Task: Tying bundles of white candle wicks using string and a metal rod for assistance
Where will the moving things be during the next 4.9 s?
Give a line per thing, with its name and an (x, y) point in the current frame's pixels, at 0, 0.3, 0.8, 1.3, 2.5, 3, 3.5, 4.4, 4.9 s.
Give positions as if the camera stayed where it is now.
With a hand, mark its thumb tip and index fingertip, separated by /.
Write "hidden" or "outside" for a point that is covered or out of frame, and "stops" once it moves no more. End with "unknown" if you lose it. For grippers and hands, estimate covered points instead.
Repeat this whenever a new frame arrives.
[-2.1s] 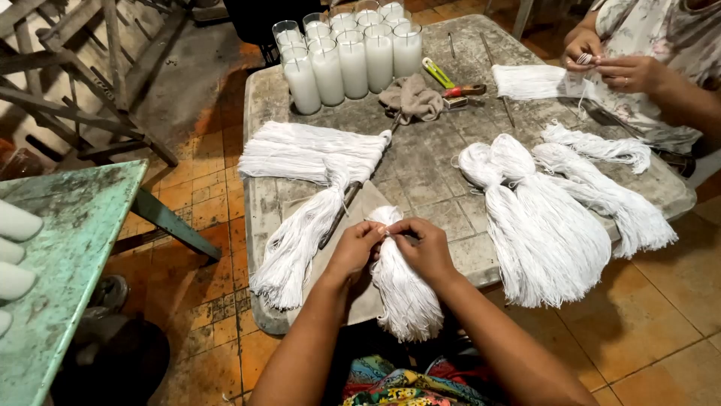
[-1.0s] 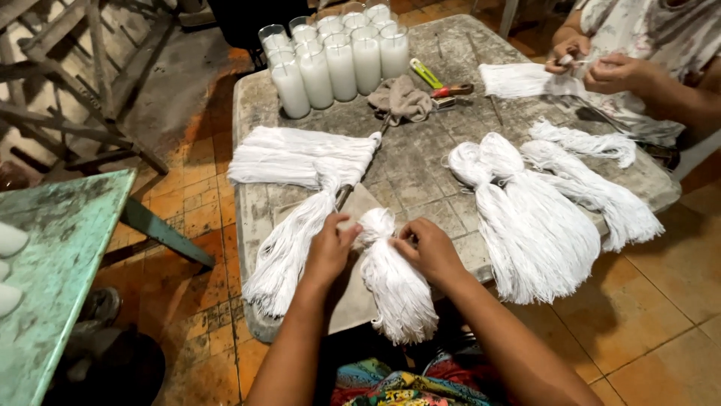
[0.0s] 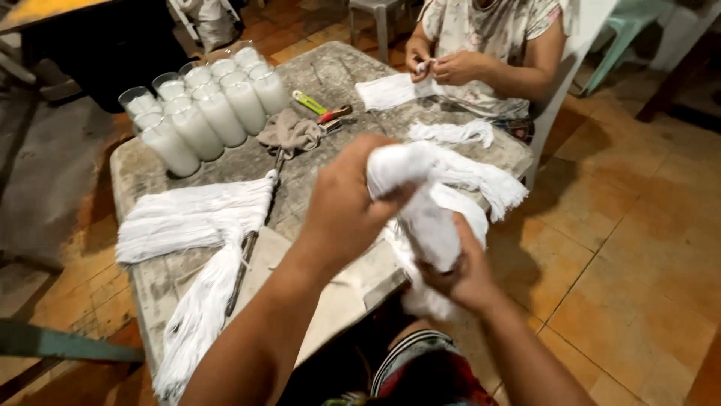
white wick bundle: (426, 220) (475, 180) (445, 206) (454, 207) (462, 171) stops
white wick bundle: (479, 177) (474, 171) (466, 161) (470, 154) (403, 240) (333, 262) (328, 269) (334, 274) (334, 273)
left hand: (420, 185)/(398, 145) (450, 154)/(438, 134) (421, 185)/(417, 169) (442, 201)/(440, 175) (407, 231)/(395, 188) (242, 237)/(226, 236) (272, 261)/(267, 258) (283, 271)/(276, 265) (279, 268)/(275, 266)
right hand: (414, 263)/(433, 216) (510, 251)/(515, 196) (453, 185)/(452, 150) (443, 149)/(457, 136) (392, 246)/(384, 229) (293, 263)/(302, 247) (298, 277)/(296, 258) stops

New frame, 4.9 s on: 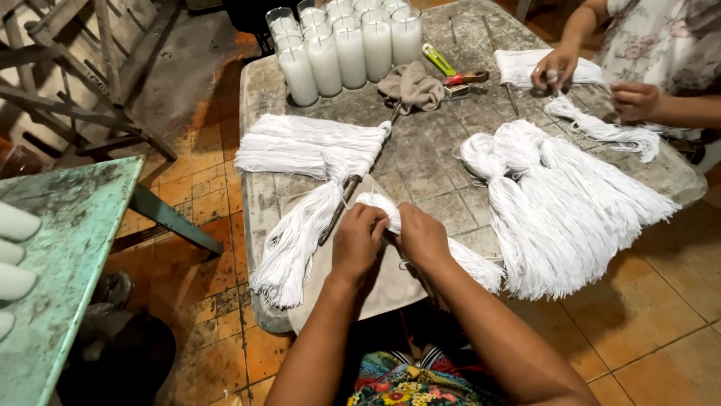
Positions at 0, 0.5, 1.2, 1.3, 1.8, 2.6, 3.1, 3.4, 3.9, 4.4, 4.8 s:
white wick bundle: (434, 244) (430, 240) (430, 241) (430, 240) (431, 241) (431, 231) (422, 238) (436, 238) (440, 241) (448, 245) (440, 233)
short white string: hidden hidden hidden hidden hidden (335, 196) (384, 215) (375, 210) (400, 230) (397, 229) (407, 226)
left hand: (388, 221)/(384, 218) (322, 201)/(322, 203) (341, 207)/(344, 207) (308, 204)/(309, 207) (385, 218)/(377, 218) (303, 195)/(297, 196) (390, 210)/(389, 202) (344, 211)/(342, 202) (393, 232)/(392, 231) (383, 227)/(391, 212) (421, 257)/(410, 251)
right hand: (398, 231)/(401, 216) (397, 235)/(401, 216) (396, 235)/(402, 218) (396, 234)/(402, 218) (397, 233)/(403, 219) (406, 207)/(411, 208) (392, 223)/(389, 218) (407, 222)/(412, 215) (411, 226)/(414, 214) (414, 244)/(410, 226) (412, 204)/(413, 202)

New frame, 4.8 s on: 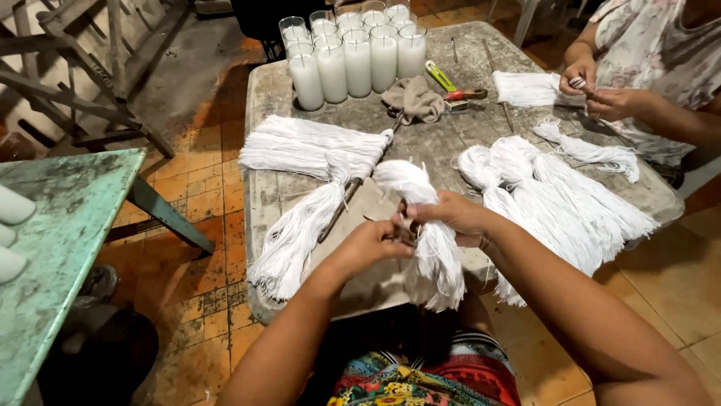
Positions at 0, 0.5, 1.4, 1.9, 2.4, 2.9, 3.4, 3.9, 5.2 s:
white wick bundle: (434, 235) (444, 237) (427, 241) (433, 221) (450, 235) (431, 239) (433, 229) (451, 212) (399, 237)
short white string: (403, 226) (367, 200) (405, 216) (419, 210) (403, 205) (388, 201) (374, 196) (371, 215) (381, 204)
left hand: (415, 255)/(405, 250) (374, 216)/(373, 212) (408, 214)/(404, 208) (412, 241)/(411, 232) (394, 243)/(398, 187) (401, 237)/(398, 215) (352, 227)/(347, 228) (353, 220)/(348, 232) (379, 184)/(383, 187)
right hand: (409, 205)/(409, 204) (416, 225)/(405, 209) (410, 227)/(408, 215) (432, 173)/(421, 183) (424, 241)/(416, 218) (418, 254)/(407, 245) (406, 204)/(405, 210) (433, 176)/(419, 184) (394, 250)/(395, 231)

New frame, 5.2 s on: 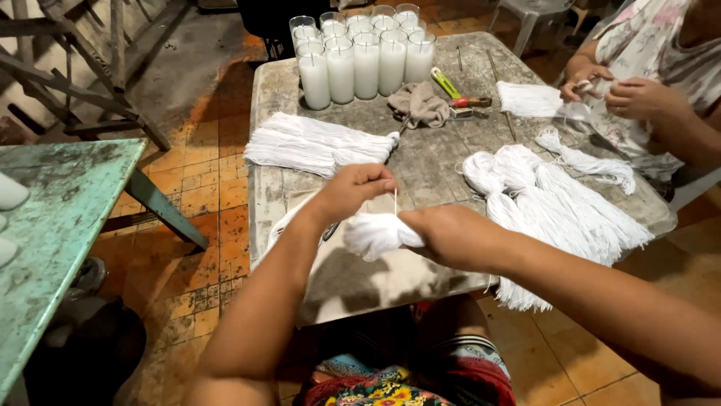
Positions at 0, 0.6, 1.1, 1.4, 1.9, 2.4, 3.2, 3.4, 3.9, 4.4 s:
white wick bundle: (411, 235) (432, 224) (413, 231) (425, 243) (417, 241) (404, 258) (406, 246) stops
short white string: (395, 201) (411, 218) (402, 204) hidden hidden hidden (395, 207) (391, 202) (391, 192) (398, 198)
left hand: (394, 181)/(398, 184) (400, 229)/(405, 226) (398, 195)/(392, 198) (390, 213)/(395, 207) (399, 231)/(399, 240) (387, 229)/(386, 238) (391, 196)/(390, 202) (390, 198)/(393, 200) (387, 203)/(382, 185) (398, 202)/(405, 189)
right hand: (407, 247)/(408, 228) (407, 209)/(416, 196) (402, 234)/(395, 215) (420, 200)/(415, 201) (427, 204)/(421, 205) (398, 220)/(404, 212) (399, 209)/(400, 205) (391, 207)/(396, 194) (397, 190)/(403, 178) (395, 197)/(414, 160)

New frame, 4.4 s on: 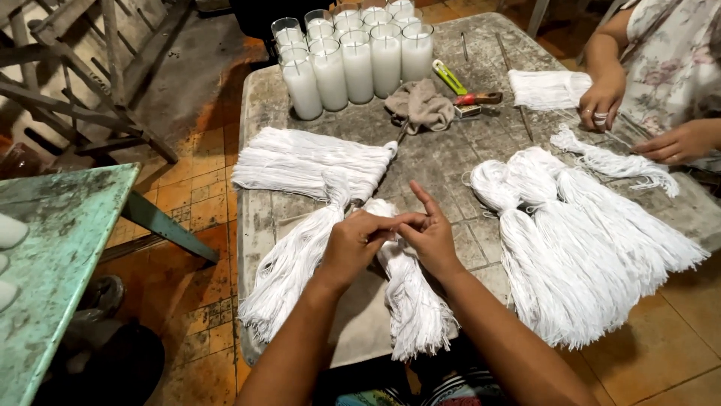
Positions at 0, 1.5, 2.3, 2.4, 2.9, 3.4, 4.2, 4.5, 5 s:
left hand: (394, 237)/(400, 223) (398, 228)/(394, 233) (393, 228)/(383, 221) (395, 226)/(389, 219) (390, 228)/(391, 232) (389, 234)/(389, 232) (382, 221)/(381, 226) (377, 212)/(379, 223) (369, 214)/(369, 225)
right hand: (392, 227)/(412, 181) (399, 232)/(417, 185) (400, 235)/(416, 186) (399, 235)/(416, 187) (396, 232)/(400, 230) (399, 224)/(397, 222) (406, 209)/(409, 212) (406, 208)/(410, 210) (417, 206)/(422, 208)

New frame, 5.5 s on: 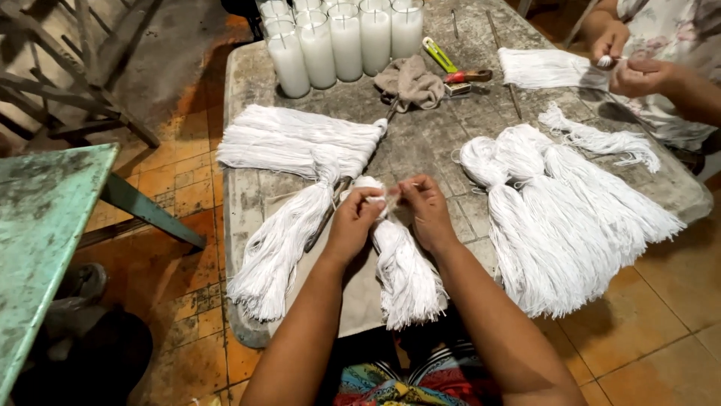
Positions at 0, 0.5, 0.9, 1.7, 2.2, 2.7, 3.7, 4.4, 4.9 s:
short white string: (385, 200) (386, 203) (384, 199) (385, 205) (385, 205) (378, 210) (375, 209) stops
left hand: (383, 204)/(379, 195) (384, 195)/(384, 193) (378, 193)/(381, 189) (372, 178)/(382, 171) (375, 212)/(371, 205) (374, 211)/(372, 206) (371, 204)/(373, 202) (379, 205)/(362, 198) (368, 200)/(361, 206)
right hand: (403, 181)/(406, 183) (377, 216)/(386, 199) (382, 201)/(383, 195) (370, 213)/(371, 207) (373, 212)/(375, 208) (376, 205)/(379, 204) (374, 210)/(372, 208) stops

